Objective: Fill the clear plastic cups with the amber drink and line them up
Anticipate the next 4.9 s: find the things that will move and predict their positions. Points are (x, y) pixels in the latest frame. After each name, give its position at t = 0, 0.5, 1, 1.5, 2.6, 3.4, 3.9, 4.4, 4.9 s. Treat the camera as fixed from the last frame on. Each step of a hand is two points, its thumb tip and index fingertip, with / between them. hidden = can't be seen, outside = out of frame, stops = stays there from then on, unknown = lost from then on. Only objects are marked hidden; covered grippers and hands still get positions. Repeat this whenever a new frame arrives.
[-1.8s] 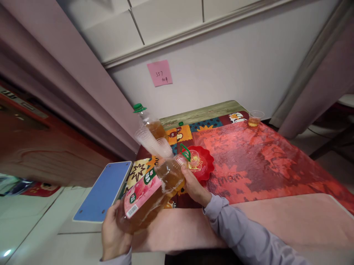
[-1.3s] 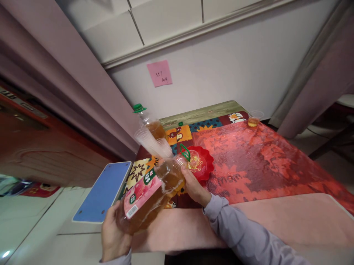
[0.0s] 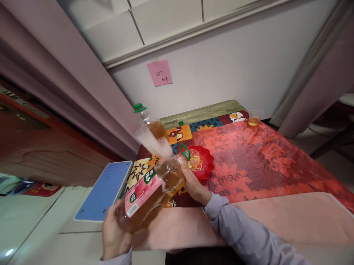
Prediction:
large drink bottle with pink label and green handle: (152, 193) (152, 193) (152, 193) (152, 193) (152, 193) (155, 192) (158, 187) (147, 190) (142, 192)
left hand: (124, 200)/(130, 191) (125, 200)/(130, 192) (125, 200)/(131, 188) (125, 201)/(131, 189) (125, 199)/(130, 192) (128, 199)/(133, 190) (135, 195)/(140, 189) (155, 210)/(131, 177) (147, 208)/(124, 180)
right hand: (182, 164)/(172, 158) (183, 163)/(171, 159) (183, 163)/(170, 160) (182, 163)/(170, 161) (183, 162)/(170, 159) (182, 163)/(172, 157) (174, 169)/(171, 155) (149, 200)/(150, 171) (190, 162)/(195, 148)

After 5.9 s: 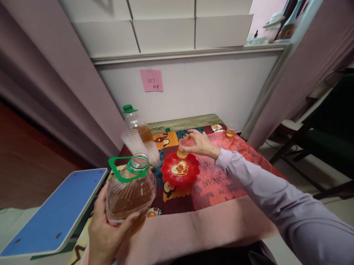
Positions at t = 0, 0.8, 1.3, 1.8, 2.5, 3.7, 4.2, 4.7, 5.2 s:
large drink bottle with pink label and green handle: (131, 195) hidden hidden (127, 197) (125, 202) (128, 197) (131, 194) (134, 193) (143, 188)
clear plastic cup: (184, 149) (220, 130) (222, 133) stops
clear plastic cup: hidden hidden hidden hidden (150, 154) (183, 165) stops
right hand: (181, 149)/(186, 143) (216, 130)/(221, 127) (218, 131)/(223, 129) (220, 123)/(224, 118) (153, 153)/(152, 154) (187, 166)/(187, 169) (189, 167)/(186, 155) (185, 167)/(185, 158) (160, 187)/(156, 162)

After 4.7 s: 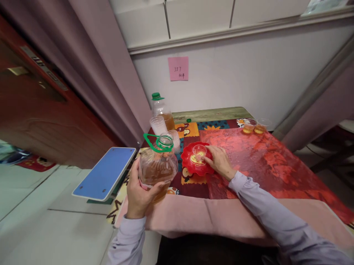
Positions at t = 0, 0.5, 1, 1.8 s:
large drink bottle with pink label and green handle: (158, 169) (166, 166) (169, 171) (164, 176)
left hand: (163, 179)/(138, 158) (172, 181)/(149, 156) (127, 175)/(133, 170) (133, 181)/(141, 172)
right hand: (203, 156)/(204, 147) (182, 167)/(178, 146) (187, 160)/(180, 153) (195, 153)/(183, 146)

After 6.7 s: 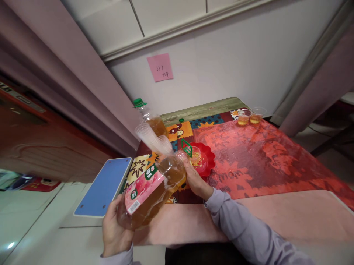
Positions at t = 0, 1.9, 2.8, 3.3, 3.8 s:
large drink bottle with pink label and green handle: (152, 191) (152, 190) (157, 181) (150, 187) (151, 182)
right hand: (186, 157)/(171, 155) (186, 157)/(173, 153) (160, 173)/(163, 161) (158, 172)/(159, 157) (193, 163)/(192, 146)

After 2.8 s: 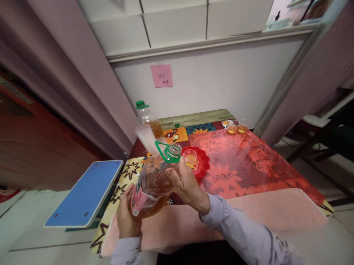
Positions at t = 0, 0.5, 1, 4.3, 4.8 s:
large drink bottle with pink label and green handle: (157, 180) (150, 185) (148, 183) stops
clear plastic cup: (190, 158) (190, 158) (191, 158) (223, 129) (223, 129)
clear plastic cup: hidden hidden hidden (160, 143) (188, 158)
left hand: (126, 192)/(135, 185) (151, 210)/(128, 190) (148, 209)/(132, 192) stops
right hand: (166, 168)/(166, 159) (164, 168)/(163, 156) (190, 166)/(189, 150) (160, 144)/(161, 145) (192, 159)/(193, 161)

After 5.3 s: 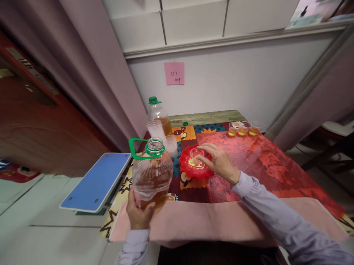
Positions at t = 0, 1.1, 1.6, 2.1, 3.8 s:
large drink bottle with pink label and green handle: (152, 177) (168, 175) (163, 175) (153, 183) (155, 179)
left hand: (153, 200)/(136, 185) (141, 185)/(149, 181) (131, 187)/(141, 182) (121, 194)/(128, 183) (123, 187)/(129, 178)
right hand: (197, 157)/(195, 150) (188, 163)/(181, 151) (186, 162)/(179, 150) (184, 162)/(176, 152) (189, 156)/(179, 152)

